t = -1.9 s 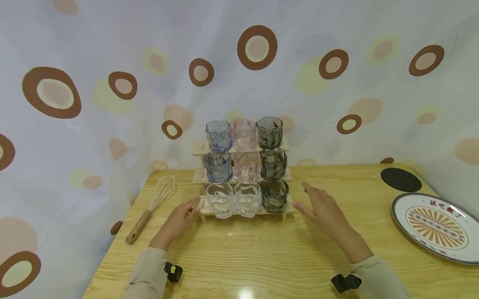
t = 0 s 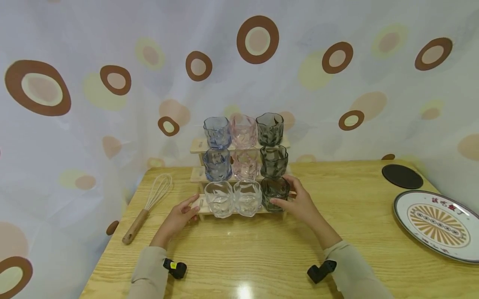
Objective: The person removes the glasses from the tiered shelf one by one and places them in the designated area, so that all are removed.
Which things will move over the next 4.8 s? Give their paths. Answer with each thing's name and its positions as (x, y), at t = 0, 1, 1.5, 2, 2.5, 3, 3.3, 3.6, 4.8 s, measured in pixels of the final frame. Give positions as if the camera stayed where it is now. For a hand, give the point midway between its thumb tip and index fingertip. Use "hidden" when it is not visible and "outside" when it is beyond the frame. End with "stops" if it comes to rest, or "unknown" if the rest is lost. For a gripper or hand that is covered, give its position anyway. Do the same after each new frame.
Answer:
dark gray glass: (275, 194) (302, 192) (310, 182) (306, 171) (302, 168) (299, 166) stops
right hand: (281, 185) (307, 183) (316, 174) (311, 164) (306, 162) (303, 160) (303, 159) (302, 159) (315, 158)

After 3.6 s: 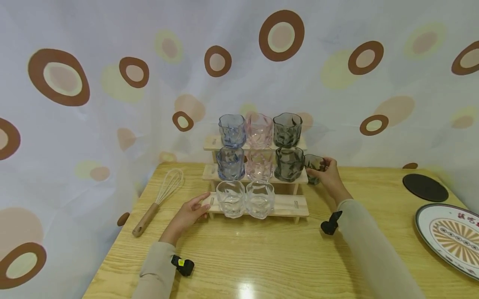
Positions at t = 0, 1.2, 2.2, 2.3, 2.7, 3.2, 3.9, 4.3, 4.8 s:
right hand: (318, 162) (332, 161) (313, 190) (307, 192) (283, 195) (271, 193) (268, 190) (267, 191) (274, 195)

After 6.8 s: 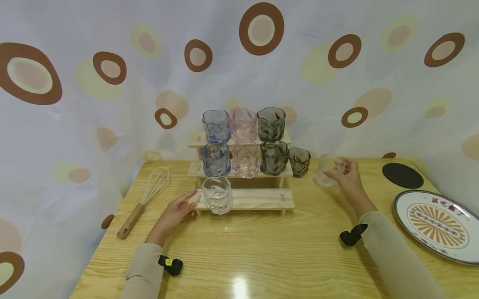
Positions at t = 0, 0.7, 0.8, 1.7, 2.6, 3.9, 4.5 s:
clear glass: (328, 170) (323, 163) stops
right hand: (336, 162) (329, 155) (328, 155) (327, 156) (329, 156) (320, 174) (287, 194)

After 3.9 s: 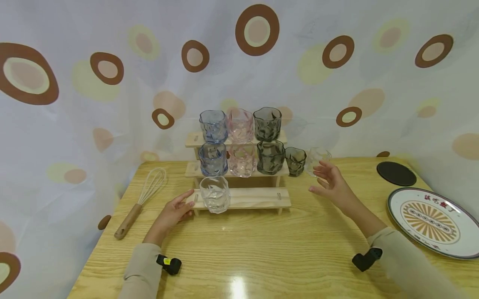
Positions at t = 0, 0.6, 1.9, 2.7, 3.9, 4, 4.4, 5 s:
clear glass: (215, 194) (215, 194) (215, 194) (215, 194) (221, 197) (224, 199) (241, 201) (279, 200)
right hand: (316, 173) (283, 192) (232, 190) (224, 186) (229, 189) (232, 190) (248, 194) (288, 193)

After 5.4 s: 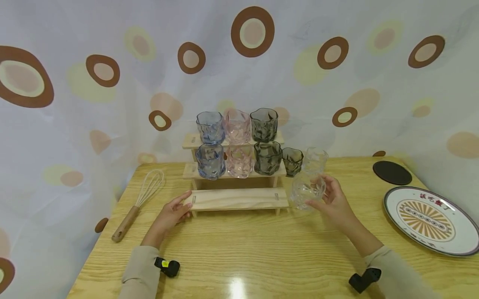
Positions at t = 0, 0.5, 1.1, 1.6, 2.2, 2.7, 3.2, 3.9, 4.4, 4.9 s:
clear glass: (307, 191) (331, 180) (344, 162) (343, 161) (336, 161) stops
right hand: (315, 186) (338, 174) (351, 157) (349, 156) (344, 156) (344, 156) (347, 157) (349, 157) (354, 159) (345, 157)

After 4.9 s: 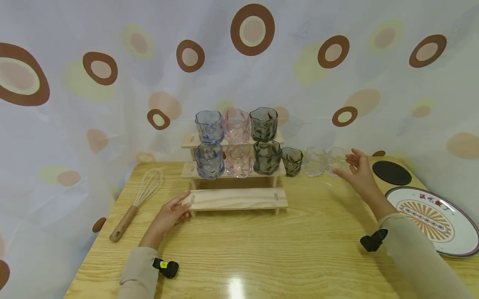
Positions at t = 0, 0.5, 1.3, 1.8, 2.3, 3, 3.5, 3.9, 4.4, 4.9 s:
dark gray glass: (267, 158) (267, 158) (267, 158) (267, 158) (267, 158) (270, 160) (285, 163) (299, 164) (308, 171) (302, 177)
right hand: (345, 157) (313, 155) (281, 153) (276, 151) (273, 150) (276, 153) (289, 155) (304, 156) (311, 162) (306, 170)

